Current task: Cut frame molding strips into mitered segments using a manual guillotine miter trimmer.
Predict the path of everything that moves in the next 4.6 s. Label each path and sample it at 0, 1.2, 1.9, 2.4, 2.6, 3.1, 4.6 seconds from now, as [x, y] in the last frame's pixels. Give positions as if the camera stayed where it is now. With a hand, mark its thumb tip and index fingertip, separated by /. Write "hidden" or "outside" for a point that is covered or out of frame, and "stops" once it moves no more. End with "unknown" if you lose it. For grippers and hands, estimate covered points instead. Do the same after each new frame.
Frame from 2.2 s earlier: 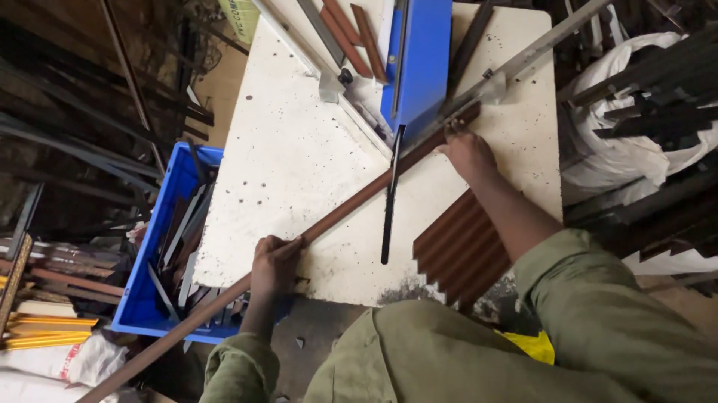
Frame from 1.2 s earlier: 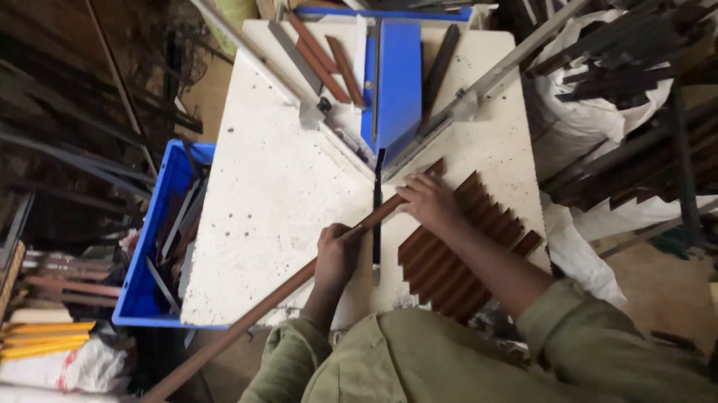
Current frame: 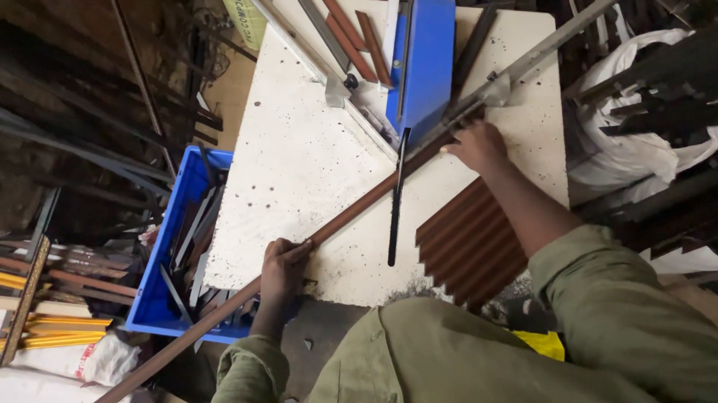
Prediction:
long brown molding strip: [297, 253] [324, 238] [326, 223] [304, 245] [280, 266] [368, 217] [347, 209]
short brown molding segment: hidden hidden hidden [436, 164] [452, 183] [464, 183] [464, 183]
white sliding cutter table with angled fences: [389, 151] [384, 159] [390, 144] [389, 154] [388, 156] [390, 166] [389, 151]
left hand: [310, 253]/[311, 241] [311, 259]/[315, 246] [307, 247]/[312, 234] [308, 251]/[311, 240] [310, 256]/[313, 244] [360, 231]/[368, 216] [326, 233]/[330, 221]
right hand: [444, 149]/[460, 138] [436, 157]/[454, 130] [442, 146]/[464, 134] [439, 160]/[449, 151] [442, 188]/[444, 172] [431, 179]/[434, 156] [477, 166]/[466, 158]

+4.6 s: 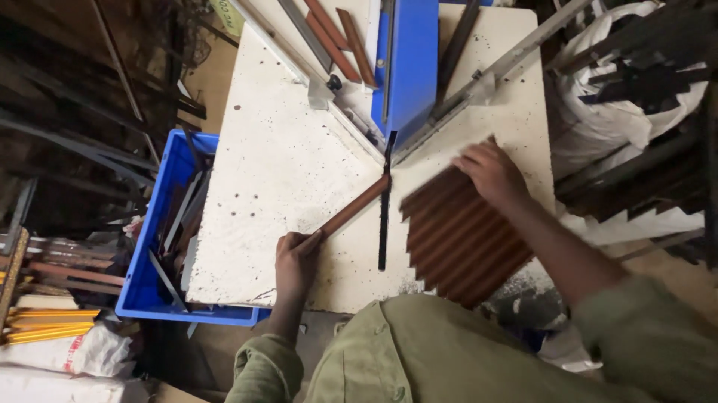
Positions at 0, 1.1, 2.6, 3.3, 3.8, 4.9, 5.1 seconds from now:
long brown molding strip: [340, 217] [415, 141] [433, 150] [371, 158] [374, 134] [380, 126] [370, 133]
short brown molding segment: [447, 179] [439, 162] [439, 162] [439, 162] [439, 162] [439, 162] [457, 164]
white sliding cutter table with angled fences: [378, 154] [374, 157] [386, 160] [387, 159] [387, 159] [391, 137] [390, 142]
left hand: [320, 243]/[323, 230] [307, 242]/[306, 231] [292, 231]/[290, 217] [383, 178]/[371, 157] [377, 158]/[377, 129] [391, 151]/[373, 111] [379, 136]/[372, 115]
right hand: [467, 168]/[455, 160] [428, 152]/[444, 121] [480, 134]/[464, 124] [453, 211]/[447, 186] [536, 230]/[533, 214] [516, 173]/[506, 160] [512, 144]/[499, 134]

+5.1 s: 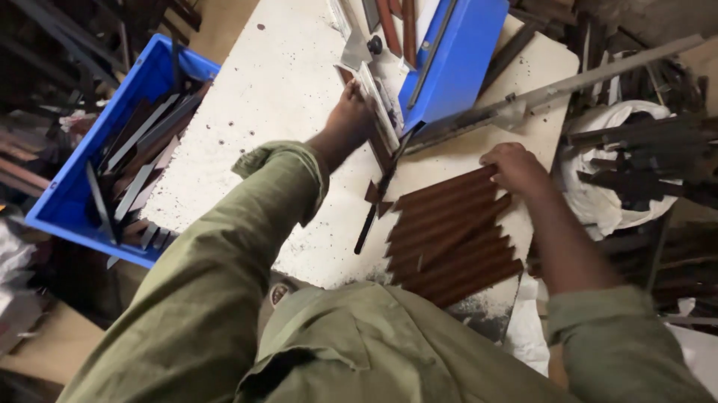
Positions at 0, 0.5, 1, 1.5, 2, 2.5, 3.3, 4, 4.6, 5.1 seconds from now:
long brown molding strip: [366, 121] [274, 152] [222, 179] stops
short brown molding segment: [447, 187] [389, 170] [362, 152] [372, 120] [375, 127] [282, 205] [266, 152] stops
short brown molding segment: [448, 199] [448, 199] [448, 199] [448, 199] [447, 199] [410, 192] [370, 135] [370, 138] [246, 193] [256, 156]
short brown molding segment: [466, 232] [466, 232] [466, 232] [466, 232] [466, 232] [466, 232] [466, 232] [455, 239] [349, 217] [362, 159]
white sliding cutter table with angled fences: [380, 132] [366, 159] [366, 159] [378, 132] [379, 132] [373, 156] [374, 148] [373, 143] [364, 171] [364, 171]
left hand: [370, 120]/[370, 96] [294, 180]/[303, 154] [351, 155]/[365, 130] [372, 141]/[370, 94] [366, 113]/[369, 103] [286, 185]/[298, 176] [366, 158]/[368, 118] [366, 130]/[365, 111] [300, 206]/[312, 182] [354, 152]/[363, 127]
right hand: [494, 173]/[486, 159] [443, 197]/[450, 184] [486, 245]/[488, 237] [504, 241]/[506, 232] [484, 195]/[479, 177] [458, 208]/[462, 194] [488, 267]/[490, 253] [509, 216]/[493, 198] [424, 232]/[425, 212] [508, 267]/[515, 251]

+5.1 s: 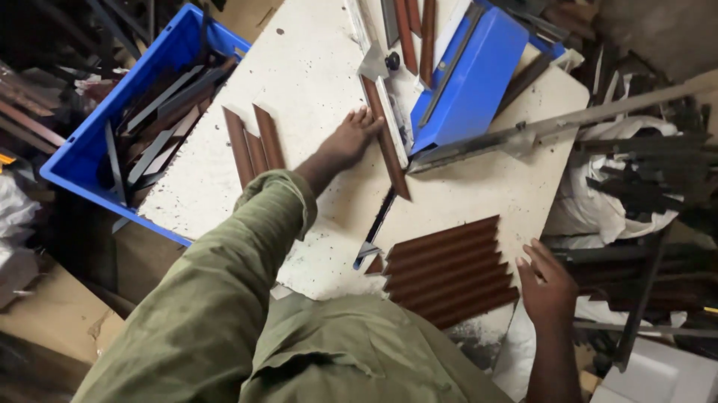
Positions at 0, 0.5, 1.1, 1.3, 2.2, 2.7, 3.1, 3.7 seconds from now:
short brown molding segment: [386, 139] [395, 119] [362, 153] [281, 203] [306, 136] stops
short brown molding segment: [445, 234] [445, 234] [448, 231] [455, 218] [389, 139] [392, 119] [349, 152] [293, 169]
short brown molding segment: [444, 246] [444, 246] [444, 246] [444, 246] [444, 246] [444, 246] [445, 249] [378, 163]
white sliding cutter table with angled fences: [385, 157] [393, 131] [387, 156] [387, 156] [391, 155] [400, 130] [386, 167] [386, 167]
left hand: [367, 139]/[378, 115] [387, 132]/[385, 93] [358, 147]/[363, 145] [286, 190]/[308, 176] [386, 162]/[383, 113] [388, 135]/[389, 99] [349, 157]/[358, 156] [367, 178]/[373, 148]
right hand: [514, 260]/[521, 244] [510, 253]/[515, 239] [499, 220]/[488, 206] [496, 227]/[492, 209] [492, 275]/[499, 259] [484, 241]/[487, 225] [494, 235]/[481, 228] [456, 244]/[457, 229]

